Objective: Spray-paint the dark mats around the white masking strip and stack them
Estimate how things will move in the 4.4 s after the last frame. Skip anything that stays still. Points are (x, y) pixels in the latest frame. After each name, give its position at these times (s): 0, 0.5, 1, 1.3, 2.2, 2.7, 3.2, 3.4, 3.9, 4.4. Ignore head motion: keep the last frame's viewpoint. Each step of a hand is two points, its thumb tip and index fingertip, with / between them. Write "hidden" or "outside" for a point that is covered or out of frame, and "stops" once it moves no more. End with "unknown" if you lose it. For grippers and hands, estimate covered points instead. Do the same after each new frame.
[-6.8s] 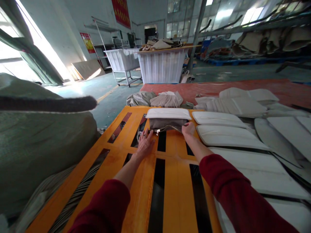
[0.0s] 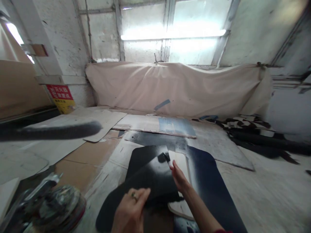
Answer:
black masking mat: (141, 189) (150, 177) (147, 164) (146, 169) (135, 174) (142, 179) stops
left hand: (140, 207)/(151, 191) (146, 152)/(144, 147) (140, 135)/(137, 134) (156, 151)/(154, 148) (160, 167)/(160, 160) (172, 181)/(171, 175) (167, 194)/(173, 193) (169, 185)/(175, 188) (163, 181)/(168, 180) (162, 181)/(168, 173)

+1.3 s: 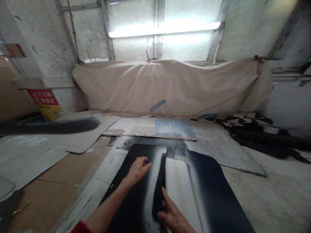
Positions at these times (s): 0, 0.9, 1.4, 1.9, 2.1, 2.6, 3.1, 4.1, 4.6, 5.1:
black masking mat: (136, 191) (122, 200) (132, 204) (129, 207) (130, 203) (130, 203) (129, 203) (138, 203) (143, 197) (138, 198)
olive bag with white base: (180, 191) (182, 200) (187, 204) (185, 203) (185, 202) (186, 203) (187, 205) (186, 204) (184, 200) (182, 201)
left hand: (150, 163)/(147, 159) (155, 187)/(154, 176) (171, 205)/(169, 194) (165, 229)/(173, 226) (167, 214)/(175, 218) (159, 206)/(165, 203) (158, 208)/(166, 194) (132, 169)/(126, 160) (130, 168)/(127, 167) (124, 169)/(127, 162)
right hand: (155, 212)/(159, 183) (175, 190)/(172, 179) (178, 189)/(175, 179) (176, 189)/(173, 180) (175, 189)/(172, 180) (176, 188)/(174, 178) (177, 189)/(174, 178) (178, 189)/(176, 178) (175, 189)/(173, 179) (172, 189)/(170, 183)

